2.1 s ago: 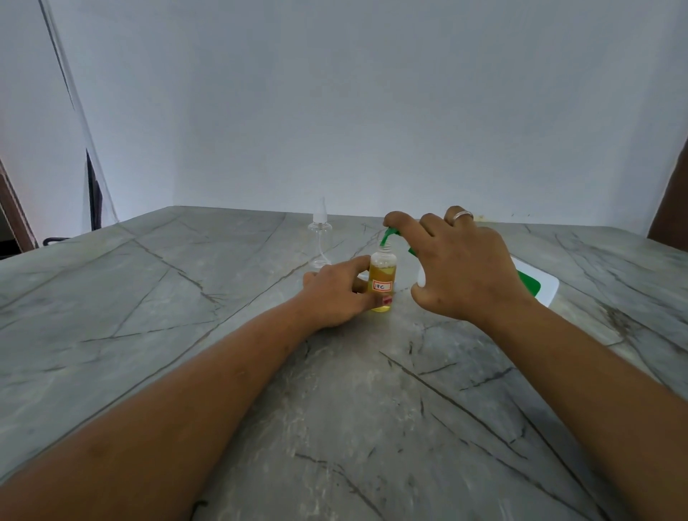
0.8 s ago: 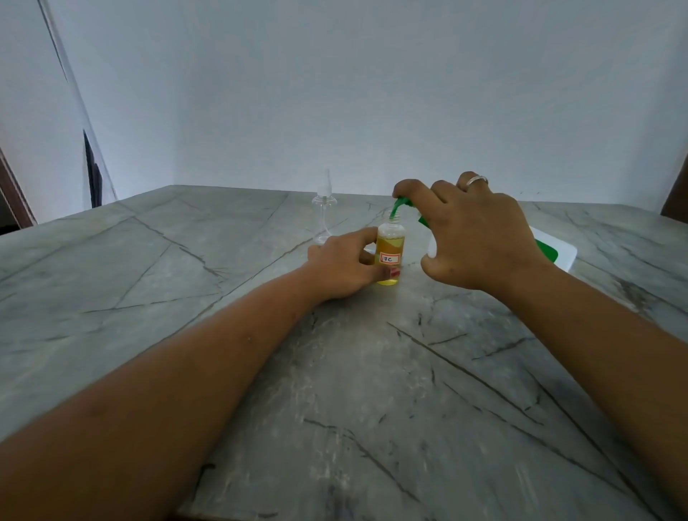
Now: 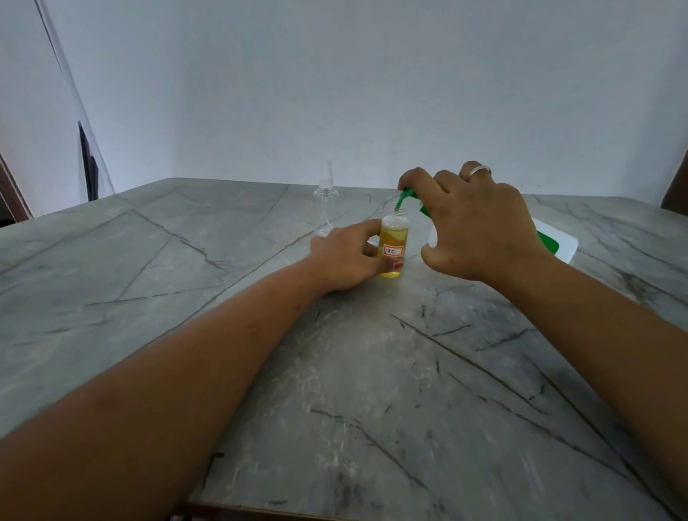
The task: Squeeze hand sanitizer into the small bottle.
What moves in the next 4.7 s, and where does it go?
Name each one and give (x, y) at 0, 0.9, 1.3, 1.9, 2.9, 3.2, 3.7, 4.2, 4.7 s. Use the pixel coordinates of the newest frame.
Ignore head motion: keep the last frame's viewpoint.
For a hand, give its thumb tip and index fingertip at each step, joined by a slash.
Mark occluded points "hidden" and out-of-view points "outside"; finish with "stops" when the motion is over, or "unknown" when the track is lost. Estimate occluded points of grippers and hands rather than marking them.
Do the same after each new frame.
white Dettol bottle with green pump: (547, 241) (561, 235) (558, 233) (560, 230) (560, 229) (559, 230) (560, 228) (563, 227) (570, 224)

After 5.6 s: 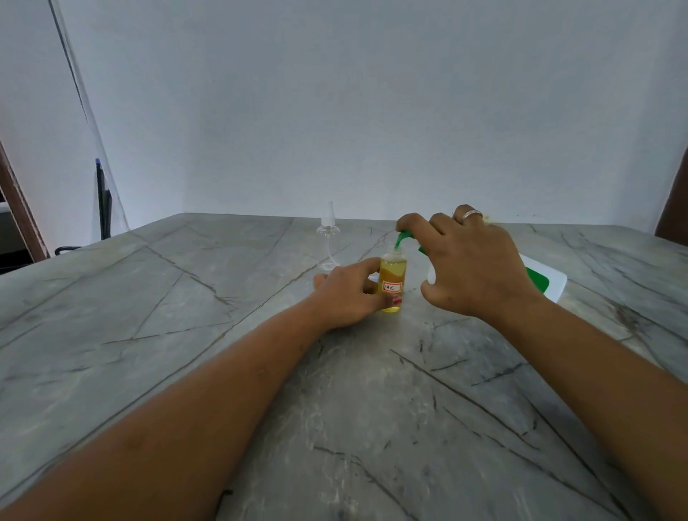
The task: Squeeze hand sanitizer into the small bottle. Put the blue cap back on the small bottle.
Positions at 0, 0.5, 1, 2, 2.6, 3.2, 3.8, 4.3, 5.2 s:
white Dettol bottle with green pump: (536, 277) (541, 279) (449, 257) (461, 236) stops
small bottle of yellow liquid: (392, 281) (392, 281) (372, 274) (346, 267) (343, 268) (358, 273) stops
blue spray cap with tube: hidden hidden (393, 283) (383, 278) (416, 198) (416, 192) (375, 209) (360, 229) (361, 232)
left hand: (401, 288)/(389, 258) (400, 287)/(387, 257) (381, 280)/(367, 255) (355, 274)/(334, 258) (349, 273)/(333, 261) (363, 279)/(350, 260) (367, 279)/(351, 257) stops
right hand: (423, 278)/(408, 222) (428, 276)/(413, 208) (422, 206)/(504, 148) (376, 280)/(371, 254) (402, 197)/(407, 190) (401, 186)/(408, 198) (358, 215)/(365, 218) (360, 231)/(351, 214) (353, 247)/(355, 215)

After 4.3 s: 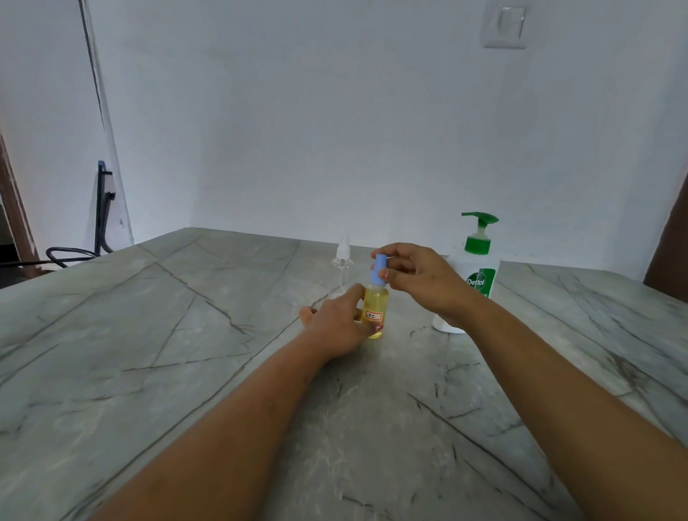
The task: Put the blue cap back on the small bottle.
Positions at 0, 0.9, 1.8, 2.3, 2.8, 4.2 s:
right hand: (379, 271)/(371, 254) (371, 285)/(373, 254) (366, 283)/(377, 259) (365, 281)/(381, 259) (367, 282)/(379, 263) (370, 283)/(388, 263)

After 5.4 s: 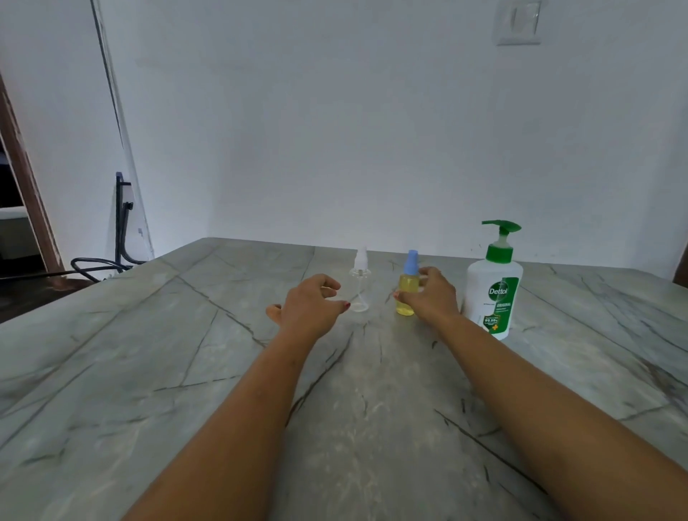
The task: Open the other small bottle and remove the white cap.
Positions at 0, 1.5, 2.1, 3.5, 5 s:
small bottle of yellow liquid: (407, 292) hidden (419, 317) stops
small clear empty bottle: (359, 291) (406, 335) (404, 334) (404, 333) (394, 327)
white spray cap with tube: (361, 259) (412, 288) (410, 290) (409, 287) (494, 227)
left hand: (347, 296)/(337, 285) (417, 344)/(405, 293) (413, 341)/(405, 302) (411, 342)/(405, 295) (405, 342)/(396, 299)
right hand: (392, 292)/(417, 271) (390, 291)/(396, 287) (407, 295)/(408, 254) (388, 294)/(399, 255) (481, 231)/(505, 208)

